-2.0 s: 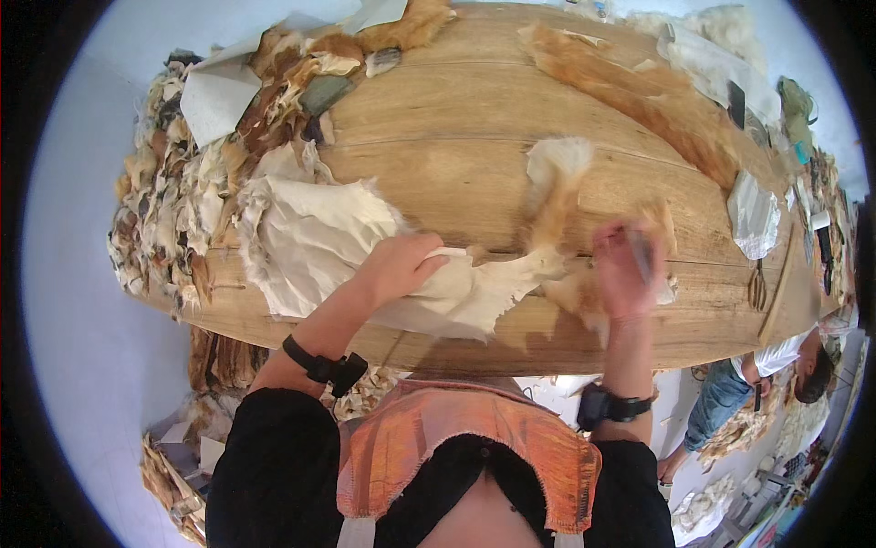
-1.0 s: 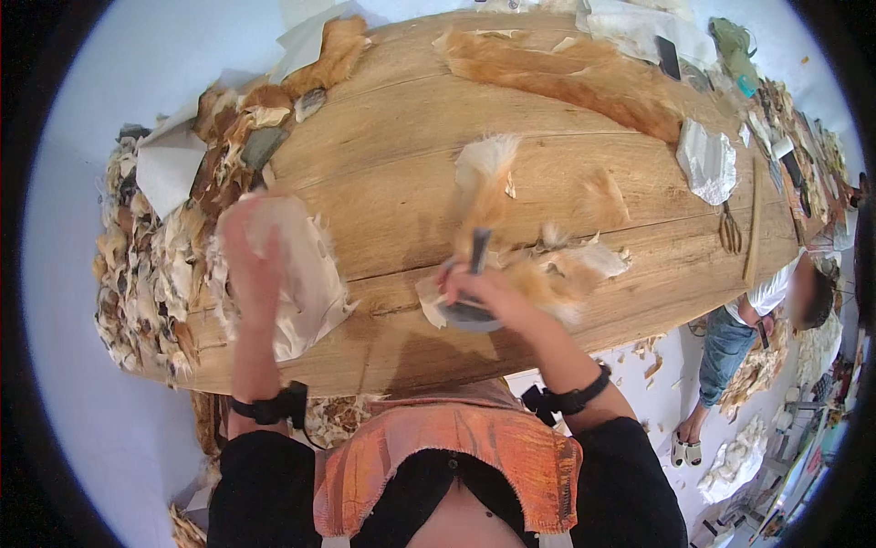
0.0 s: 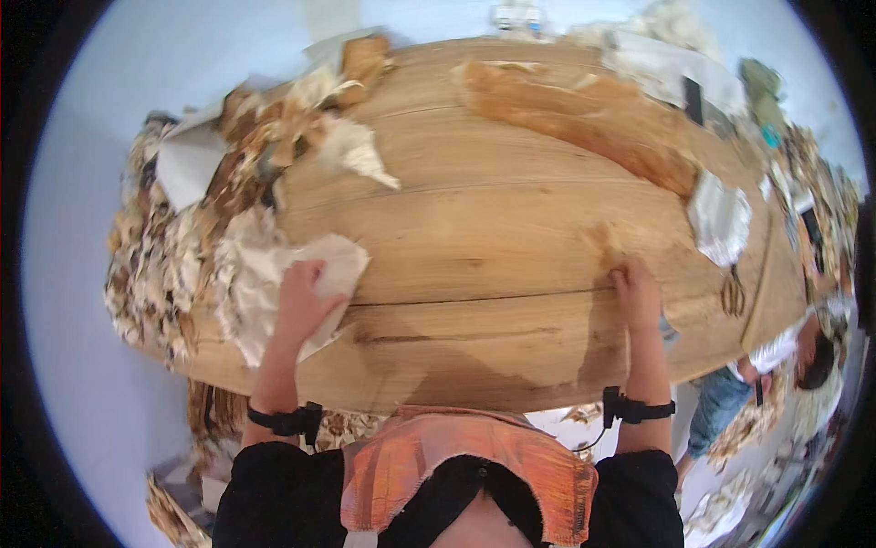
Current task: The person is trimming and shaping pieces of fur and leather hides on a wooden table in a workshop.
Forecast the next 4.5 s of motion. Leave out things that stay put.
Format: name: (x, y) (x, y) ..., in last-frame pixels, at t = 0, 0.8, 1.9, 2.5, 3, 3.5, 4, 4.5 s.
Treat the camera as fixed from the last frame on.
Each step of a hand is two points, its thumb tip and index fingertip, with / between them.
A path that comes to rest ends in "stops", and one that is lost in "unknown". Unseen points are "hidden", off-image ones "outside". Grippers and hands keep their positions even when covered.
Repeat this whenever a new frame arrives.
large tan fur pelt with cream leather backing: (285, 290) (349, 307) (393, 327) (403, 336) (384, 329) (360, 334) (395, 338) (387, 333)
small tan fur scrap with cream backing: (605, 247) (599, 153) stops
left hand: (334, 294)/(322, 267) (288, 281)/(280, 266) (305, 329)/(298, 315) (309, 336)/(296, 320) (281, 302)/(275, 285) (253, 336)/(251, 331) (389, 285)/(381, 268) (372, 257)/(365, 253)
right hand: (617, 275)/(621, 265) (472, 285)/(470, 268) (449, 401)/(433, 395) (578, 305)/(575, 289) (562, 281)/(561, 272) (590, 322)/(579, 317) (529, 310)/(526, 298) (537, 302)/(542, 295)

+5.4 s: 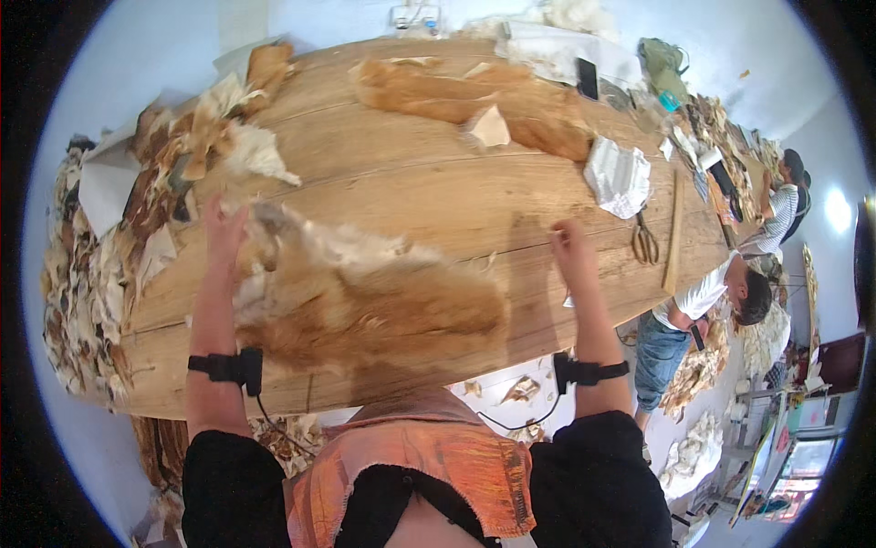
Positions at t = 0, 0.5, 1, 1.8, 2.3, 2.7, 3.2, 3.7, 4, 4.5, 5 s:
large tan fur pelt with cream leather backing: (359, 299) (366, 301) (331, 309) (324, 323) (329, 318) (340, 316) (327, 321) (314, 317) (312, 320) (311, 315) (314, 312)
large metal scissors: (643, 240) (655, 246) (635, 220) (310, 242) (323, 237) (296, 259) (317, 254) (321, 266) (301, 276) (316, 278) (342, 289)
short grey and cream pelt leg strip: hidden hidden hidden hidden hidden hidden hidden hidden hidden (266, 230) (217, 223)
left hand: (239, 202)/(221, 186) (269, 199)/(269, 177) (262, 202)/(268, 172) (281, 219)/(287, 191) (288, 222)/(288, 191) (302, 261)/(307, 245) (282, 257)/(288, 238) (278, 239)/(280, 224) (285, 237)/(284, 224) (263, 236)/(263, 220) (211, 226)/(210, 220)
right hand: (552, 236)/(556, 229) (649, 253)/(655, 263) (625, 229)/(634, 199) (388, 231)/(378, 198) (404, 229)/(393, 192) (380, 241)/(368, 209) (393, 252)/(390, 218) (376, 281)/(391, 241) (348, 291)/(369, 255) (341, 297)/(368, 269) (355, 308)/(380, 281)

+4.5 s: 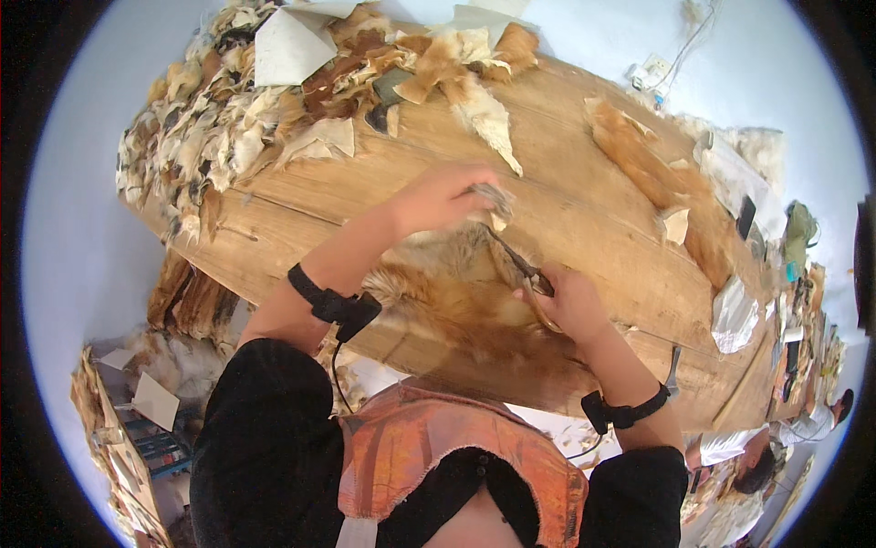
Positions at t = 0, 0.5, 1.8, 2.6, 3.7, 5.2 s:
large tan fur pelt with cream leather backing: (472, 295) (475, 293) (588, 178) (464, 253) (453, 275) (443, 272)
large metal scissors: (531, 275) (535, 295) (681, 349) (558, 333) (458, 403) (431, 344)
short grey and cream pelt leg strip: (493, 203) (443, 164) hidden hidden hidden hidden
left hand: (489, 206)/(493, 192) (439, 163)/(433, 156) (440, 112)/(494, 96) (393, 330)/(391, 324) (441, 375)/(441, 389) (436, 421)/(428, 422)
right hand: (516, 296)/(544, 285) (520, 312)/(544, 298) (662, 360)/(669, 361) (569, 343)/(575, 324) (461, 419)/(465, 437) (433, 343)/(453, 371)

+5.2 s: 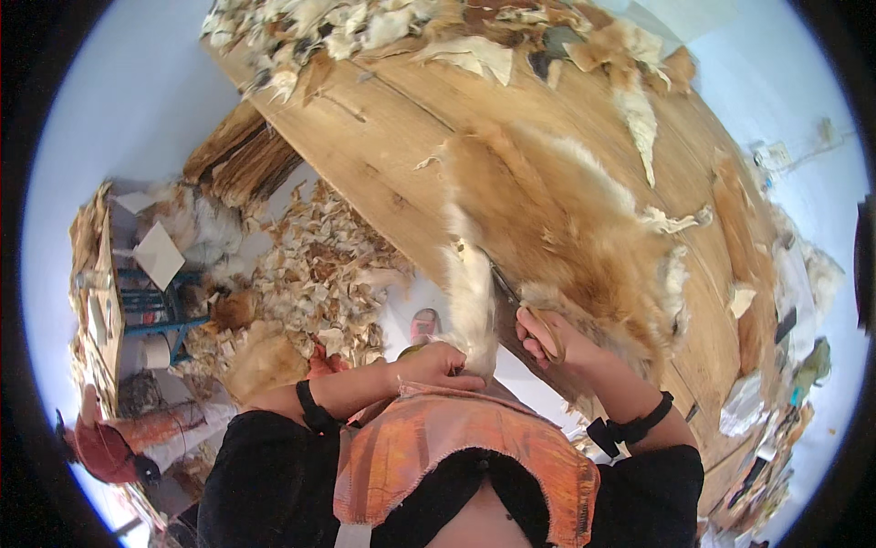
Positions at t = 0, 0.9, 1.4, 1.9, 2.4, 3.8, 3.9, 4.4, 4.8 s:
large tan fur pelt with cream leather backing: (561, 240) (563, 239) (563, 239) (557, 280) (519, 278) (537, 248) (534, 245) (530, 242) (527, 241)
large metal scissors: (521, 307) (489, 287) (687, 372) (686, 375) (678, 369) (620, 228) (619, 225) (617, 221) (630, 214)
white fur edge strip: (471, 308) (370, 339) hidden hidden hidden hidden hidden hidden hidden
left hand: (480, 385)/(466, 381) (342, 372)/(338, 357) (487, 219)/(502, 203) (422, 172)/(420, 156) (435, 232)/(435, 219) (602, 215)/(601, 213) (604, 215)/(603, 213) (606, 211)/(606, 206) (601, 187)/(602, 182)
right hand: (521, 306)/(523, 341) (479, 315)/(483, 313) (679, 387)/(690, 382) (623, 384)/(625, 372) (665, 387)/(680, 384) (618, 260)/(634, 239) (624, 259)/(637, 236) (618, 256)/(634, 233) (631, 253)/(648, 230)

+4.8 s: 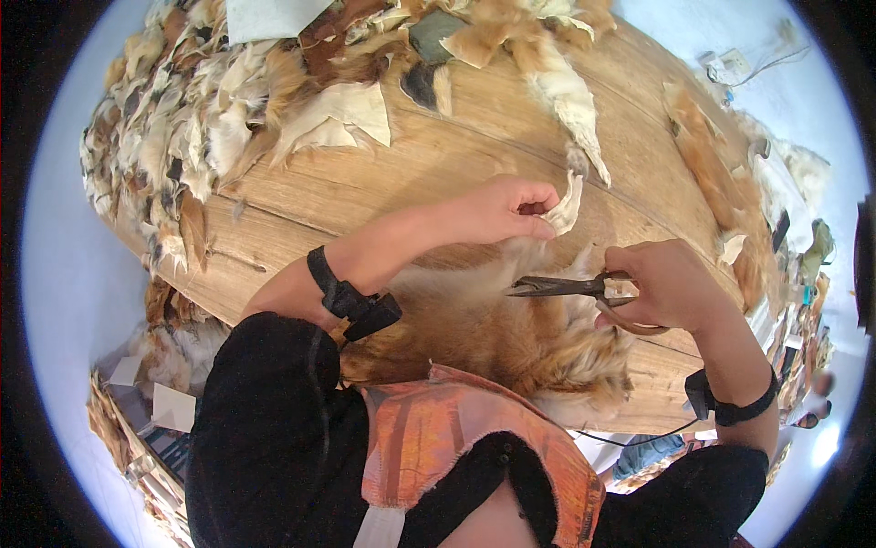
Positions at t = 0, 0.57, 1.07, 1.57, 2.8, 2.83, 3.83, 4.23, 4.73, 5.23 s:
large tan fur pelt with cream leather backing: (486, 332) (476, 330) (465, 332) (478, 335) (505, 307) (503, 309) (489, 357) (472, 435) (522, 318) (516, 327)
large metal scissors: (594, 286) (550, 304) (498, 294) (670, 282) (697, 330) stops
long cream pelt leg strip: hidden hidden (550, 196) (294, 185) hidden hidden hidden hidden hidden hidden
left hand: (552, 239)/(551, 226) (564, 235)/(562, 221) (566, 198)/(569, 187) (265, 266)/(271, 250) (326, 271)/(304, 255) (325, 273)/(304, 257) (309, 310)/(291, 270) (188, 320)/(152, 274) (496, 312)/(516, 266) (453, 345)/(454, 336)
right hand: (603, 322)/(619, 276) (551, 337)/(572, 293) (485, 323)/(515, 284) (658, 299)/(672, 288) (591, 370)/(598, 358) (598, 377)/(604, 366) (612, 357)/(618, 347) (614, 406)/(615, 392) (552, 367)/(559, 336) (558, 386)/(561, 380)

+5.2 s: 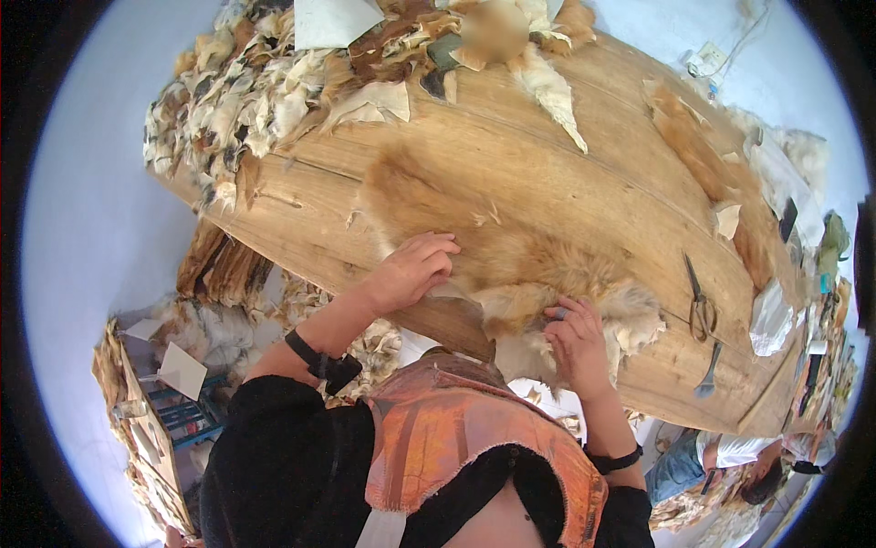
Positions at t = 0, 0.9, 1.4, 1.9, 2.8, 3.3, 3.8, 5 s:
large tan fur pelt with cream leather backing: (504, 267) (522, 245) (515, 243) (515, 243) (515, 243) (515, 243) (515, 243) hidden
golden orange fur piece: (575, 22) (575, 22) (575, 22) (565, 11) (503, 209) (471, 221) (448, 208) (478, 272)
left hand: (446, 282)/(448, 271) (437, 192)/(433, 169) (416, 166)/(417, 146) (414, 172)/(412, 150) (425, 188)/(471, 198) (402, 228)/(412, 211) (375, 231)/(382, 199) (370, 209)/(405, 161)
right hand: (549, 339)/(551, 329) (620, 258)/(630, 249) (566, 96)/(568, 87) (579, 9)/(566, 10) (526, 332)/(508, 323) (555, 214)/(563, 204) (534, 186)/(530, 158) (522, 236)/(518, 198)

